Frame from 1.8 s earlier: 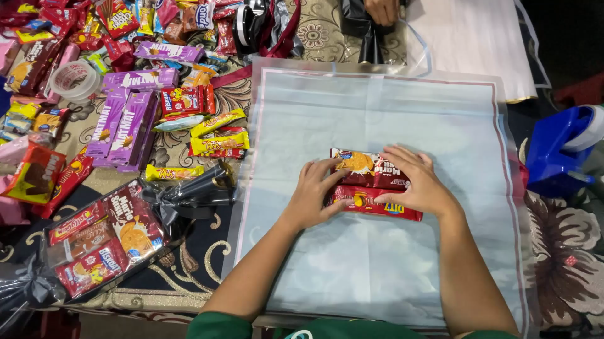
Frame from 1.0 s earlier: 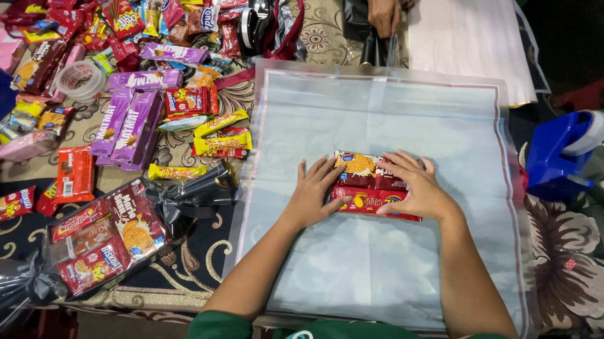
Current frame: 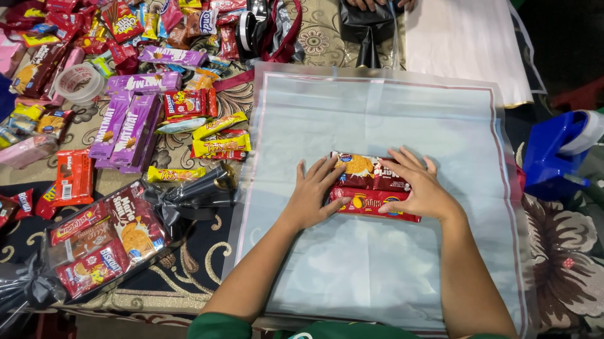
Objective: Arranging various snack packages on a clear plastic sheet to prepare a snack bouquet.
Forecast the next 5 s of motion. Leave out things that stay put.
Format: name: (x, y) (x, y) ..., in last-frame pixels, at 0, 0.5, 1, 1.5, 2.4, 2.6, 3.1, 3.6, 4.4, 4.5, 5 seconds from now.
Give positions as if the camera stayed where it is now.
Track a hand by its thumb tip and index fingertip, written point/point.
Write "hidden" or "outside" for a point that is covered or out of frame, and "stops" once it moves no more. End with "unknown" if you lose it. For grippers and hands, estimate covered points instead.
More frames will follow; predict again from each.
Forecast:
maroon Marie Susu biscuit pack: (372, 170) (371, 170) (372, 171) (367, 173) (364, 174) (362, 176) (328, 173) stops
orange and yellow Snaps pack: (211, 102) (211, 102) (211, 102) (211, 102) (211, 102) (211, 102) (211, 102) (183, 115) (158, 120) (156, 121) (178, 150)
small red Biskuat pack: (185, 104) (185, 104) (185, 104) (185, 104) (185, 104) (185, 104) (185, 104) (183, 102) (176, 106) (175, 105) (199, 136)
left hand: (349, 200)/(345, 167) (349, 203)/(347, 172) (333, 186)/(339, 166) (337, 191)/(336, 167) (335, 191)/(338, 169) (328, 184)/(327, 161) (280, 156)/(278, 147) (250, 157)/(242, 149) (249, 158)/(238, 148) (252, 157)/(242, 147) (255, 159)/(242, 151)
right hand: (377, 215)/(381, 163) (376, 226)/(377, 165) (376, 207)/(383, 160) (376, 208)/(380, 160) (375, 209)/(378, 161) (378, 198)/(383, 157) (283, 163)/(275, 152) (204, 106)/(196, 95) (190, 119)/(182, 93) (189, 116)/(182, 95) (206, 123)/(201, 117)

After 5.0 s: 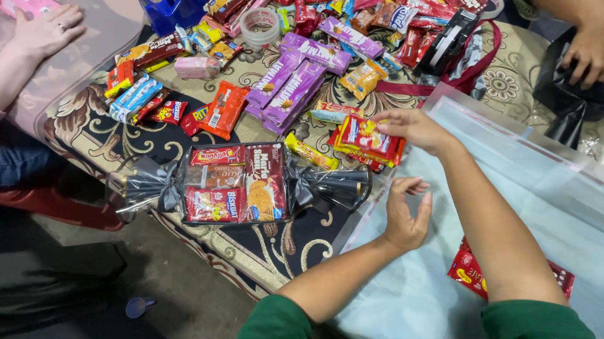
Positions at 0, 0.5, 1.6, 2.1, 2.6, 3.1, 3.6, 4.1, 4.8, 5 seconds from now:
orange and yellow Snaps pack: (372, 153) (358, 150) (381, 142) (381, 142) (381, 142) (381, 142) (381, 142) (381, 142) (364, 145) (378, 136)
small red Biskuat pack: (368, 137) (364, 138) (376, 115) (392, 123) stops
left hand: (426, 194)/(418, 179) (439, 203)/(430, 188) (435, 206)/(426, 193) (430, 209)/(421, 194) (425, 209)/(418, 193) (421, 207)/(414, 190) (424, 211)/(418, 193) (422, 209)/(411, 187) (432, 207)/(420, 190) (437, 211)/(425, 194)
right hand: (378, 127)/(372, 117) (367, 161)/(371, 126) (358, 122)/(368, 106) (331, 127)/(329, 126) (319, 130)/(309, 126) (310, 128)/(303, 123) (301, 140)/(292, 121) (330, 123)/(318, 97) (365, 166)/(364, 131) (377, 158)/(376, 120)

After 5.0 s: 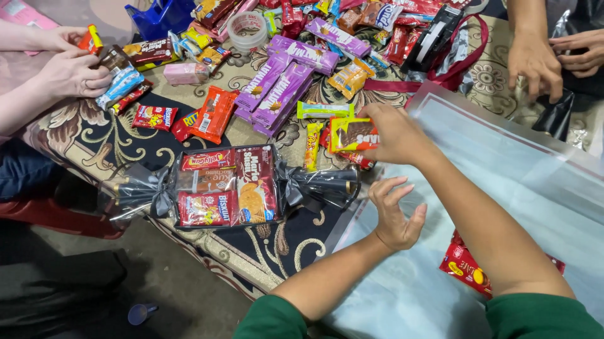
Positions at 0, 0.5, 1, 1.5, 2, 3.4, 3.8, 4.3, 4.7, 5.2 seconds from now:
maroon Marie Susu biscuit pack: (555, 265) (555, 265) (556, 263) (525, 252) (505, 243) stops
orange and yellow Snaps pack: (358, 135) (524, 179) (575, 266) (566, 282) (552, 280) (541, 271) stops
red Choki Stix pack: (357, 159) (357, 159) (357, 159) (357, 159) (357, 159) (357, 159) (349, 146) (343, 141) (368, 130) (480, 204)
yellow wafer bar: (352, 127) (352, 127) (352, 127) (352, 127) (352, 127) (352, 127) (348, 126) (349, 120) (336, 116) (353, 121)
yellow wafer bar: hidden (355, 147) (355, 147) (355, 147) (355, 147) (355, 147) (336, 150) (334, 150) (340, 143) (340, 143)
left hand: (424, 206)/(412, 190) (452, 216)/(453, 201) (476, 265)/(490, 234) (469, 270)/(481, 243) (471, 270)/(488, 241) (439, 233)/(440, 216) (439, 233)/(440, 222) (437, 229)/(437, 221) (441, 229)/(438, 217) (446, 207)/(447, 192)
right hand: (366, 156)/(363, 118) (495, 201)/(523, 164) (539, 264)/(581, 236) (530, 269)/(571, 243) (524, 263)/(557, 250) (371, 157)/(366, 142) (363, 150)/(365, 142) (356, 157)/(363, 135) (384, 135)/(382, 128) (493, 223)/(505, 222)

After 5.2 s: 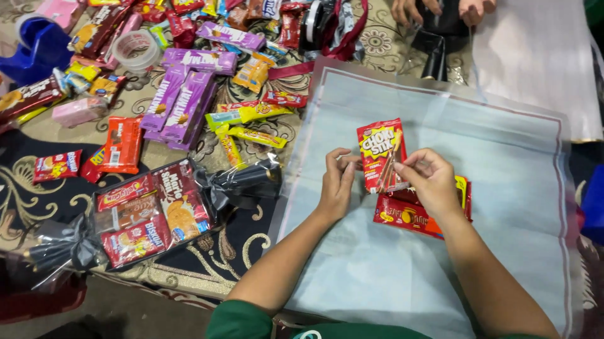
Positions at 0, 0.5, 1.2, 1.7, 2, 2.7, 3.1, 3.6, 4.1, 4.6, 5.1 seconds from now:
orange and yellow Snaps pack: (457, 195) (449, 204) (449, 201) (452, 199) (452, 200) (467, 198) (471, 196) (478, 195) (474, 203) (467, 206) (467, 205)
red Choki Stix pack: (382, 154) (379, 172) (376, 177) (351, 157) (319, 141) (417, 193) (421, 198) stops
left hand: (350, 166)/(349, 153) (383, 179)/(375, 155) (379, 177)/(377, 158) (352, 163)/(341, 146) (316, 153)/(305, 141) (430, 195)/(417, 166) (426, 198)/(418, 180) (428, 203)/(420, 188) (414, 192)/(410, 181) (422, 199)/(417, 181) (421, 198)/(408, 171)
right hand: (396, 167)/(405, 163) (463, 186)/(480, 175) (438, 209)/(472, 177) (442, 200)/(475, 177) (443, 201)/(477, 178) (461, 196)/(493, 177) (463, 195)/(497, 175) (470, 193)/(506, 175) (467, 197)/(502, 177) (459, 209)/(492, 179) (461, 209)/(491, 180)

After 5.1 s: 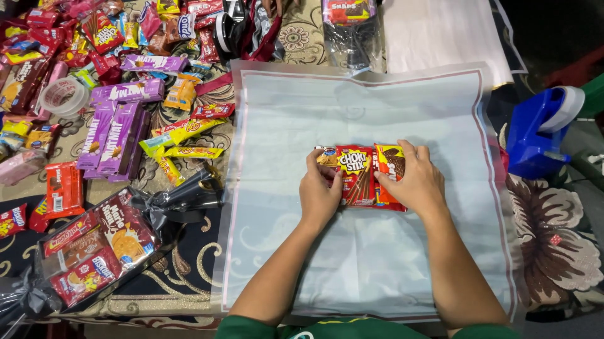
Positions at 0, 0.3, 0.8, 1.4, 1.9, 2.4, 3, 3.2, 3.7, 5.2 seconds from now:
left hand: (339, 175)/(323, 152) (333, 176)/(319, 155) (331, 173)/(329, 162) (332, 173)/(328, 162) (331, 173)/(327, 161) (332, 174)/(327, 161) (332, 173)/(328, 160) (342, 181)/(325, 152) (340, 210)/(334, 156) (353, 191)/(333, 148)
right hand: (378, 176)/(400, 143) (373, 176)/(393, 143) (374, 178)/(393, 146) (383, 197)/(391, 143) (375, 214)/(379, 146) (373, 218)/(376, 146) (371, 217)/(377, 146) (372, 221)/(377, 146) (376, 215)/(379, 148) (390, 209)/(395, 138)

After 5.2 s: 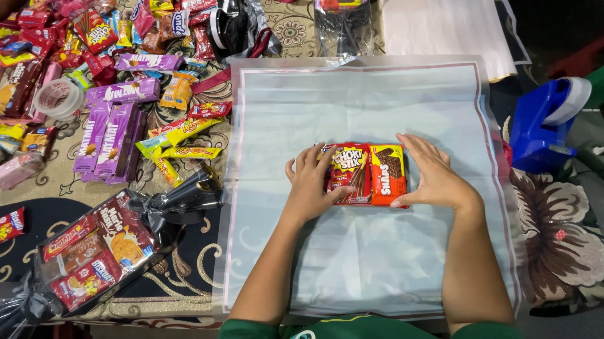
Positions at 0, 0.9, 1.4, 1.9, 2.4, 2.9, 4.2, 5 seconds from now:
orange and yellow Snaps pack: (388, 174) (388, 174) (389, 175) (389, 175) (388, 177) (388, 177) (391, 175) (374, 169)
left hand: (355, 189)/(334, 146) (359, 195)/(340, 155) (360, 199)/(341, 155) (365, 209)/(348, 158) (364, 208)/(344, 154) (338, 172)/(329, 159) (342, 180)/(333, 161) (339, 173)/(335, 160)
right hand: (393, 207)/(398, 134) (385, 209)/(387, 142) (383, 213)/(387, 142) (377, 212)/(382, 144) (375, 210)/(381, 145) (380, 176)/(405, 138) (389, 170)/(410, 145) (380, 157)/(382, 149)

